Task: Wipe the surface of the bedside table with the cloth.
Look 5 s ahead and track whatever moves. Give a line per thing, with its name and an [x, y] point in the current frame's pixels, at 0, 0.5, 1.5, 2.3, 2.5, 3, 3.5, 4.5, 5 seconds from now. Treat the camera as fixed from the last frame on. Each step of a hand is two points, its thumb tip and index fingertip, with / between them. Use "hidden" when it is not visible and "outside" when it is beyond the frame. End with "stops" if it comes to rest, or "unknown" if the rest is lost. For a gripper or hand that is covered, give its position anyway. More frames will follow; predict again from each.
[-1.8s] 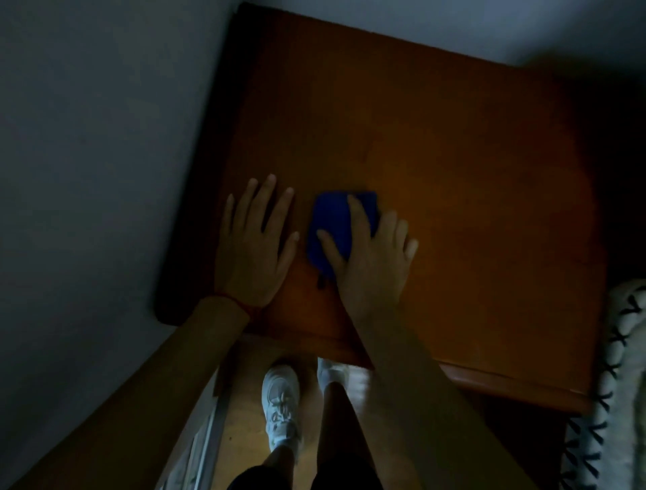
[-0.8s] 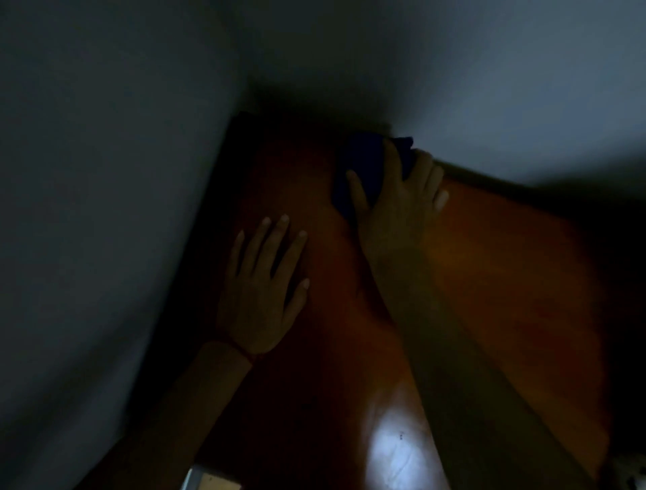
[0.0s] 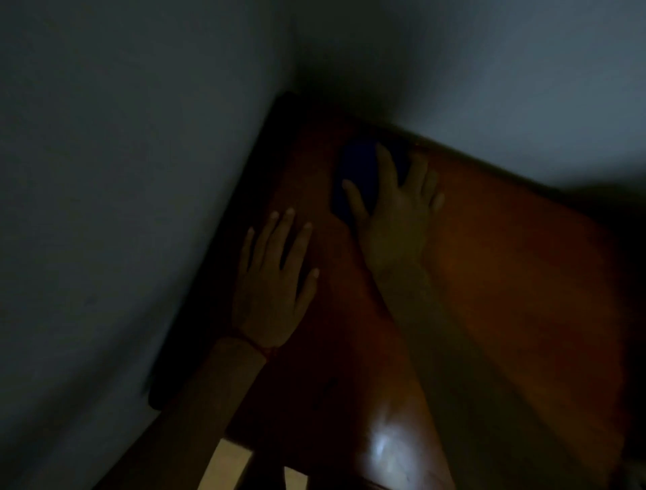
blue cloth: [367, 180] [329, 288] [268, 403] [241, 352] [266, 410] [240, 389] [222, 331] [278, 280] [276, 223]
left hand: [315, 260]/[307, 219] [286, 303]/[278, 261] [229, 386]/[224, 345] [211, 414]/[188, 376] [210, 419]/[185, 383] [223, 435]/[187, 411] [249, 389]/[207, 370] [261, 328]/[217, 309] [269, 302]/[226, 280]
right hand: [348, 181]/[381, 148] [309, 288]/[340, 255] [246, 406]/[280, 366] [222, 367]/[245, 318] [249, 424]/[261, 371] [221, 411]/[222, 356] [205, 354]/[204, 300] [258, 296]/[263, 246] [254, 234]/[263, 183]

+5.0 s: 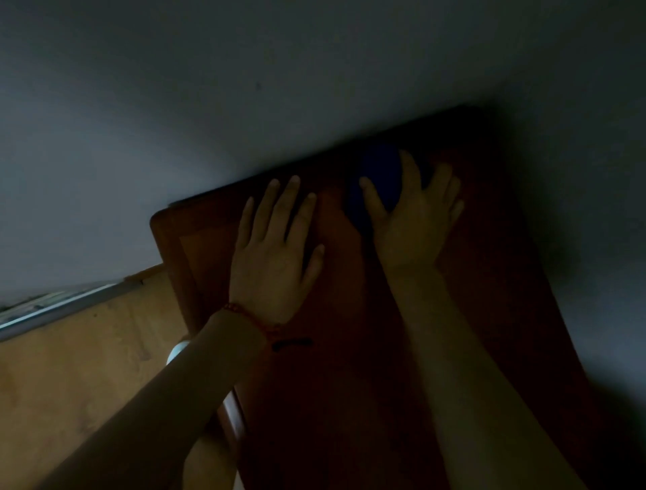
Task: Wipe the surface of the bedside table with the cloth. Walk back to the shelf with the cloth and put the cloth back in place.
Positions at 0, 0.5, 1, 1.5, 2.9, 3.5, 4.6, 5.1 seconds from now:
blue cloth: [382, 186] [392, 179] [455, 136] [446, 189] outside hidden hidden hidden
left hand: [321, 235]/[305, 188] [338, 231]/[325, 187] [338, 234]/[326, 188] [338, 236]/[325, 191] [424, 416]/[447, 326] unknown
right hand: [361, 176]/[401, 149] [378, 174]/[413, 136] [437, 129]/[483, 101] [437, 179]/[484, 154] outside unknown

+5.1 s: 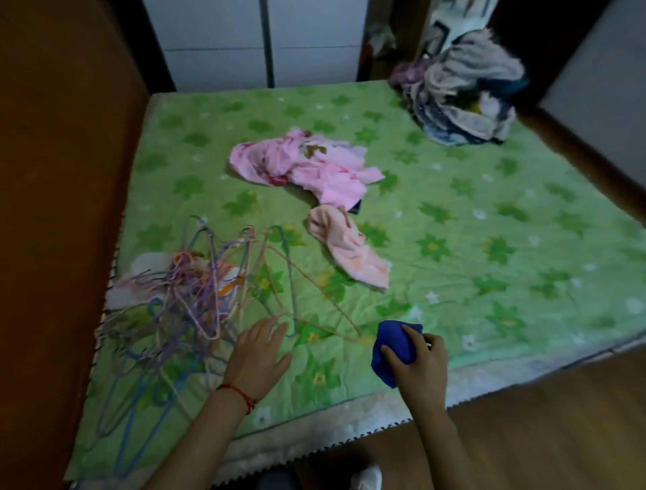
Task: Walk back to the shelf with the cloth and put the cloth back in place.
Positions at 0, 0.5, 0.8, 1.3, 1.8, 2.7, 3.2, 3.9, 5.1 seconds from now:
blue cloth: [397, 350] [572, 402] outside outside outside outside outside outside outside
left hand: [288, 356]/[277, 346] [462, 338]/[433, 329] [542, 357]/[514, 340] outside outside outside outside outside outside
right hand: [385, 347]/[402, 326] [564, 392]/[587, 382] outside outside outside outside outside outside outside

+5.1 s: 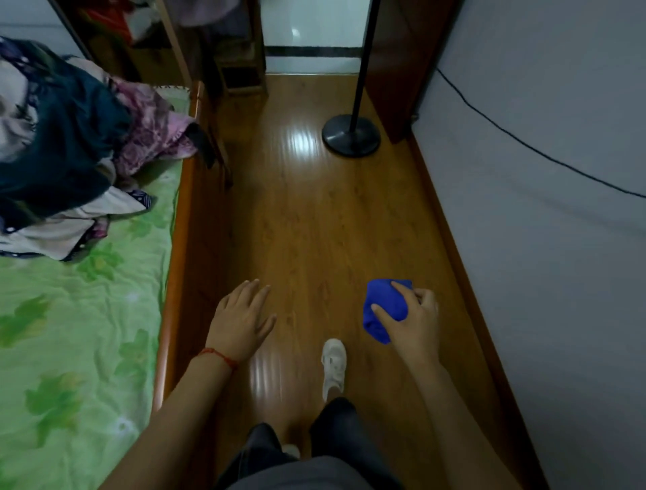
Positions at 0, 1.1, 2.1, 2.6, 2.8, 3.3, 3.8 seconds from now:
blue cloth: [387, 307] [333, 61] outside outside outside outside outside
left hand: [278, 307]/[269, 275] [268, 76]/[259, 64] outside outside outside outside outside
right hand: [376, 302]/[392, 278] [327, 57]/[336, 49] outside outside outside outside outside

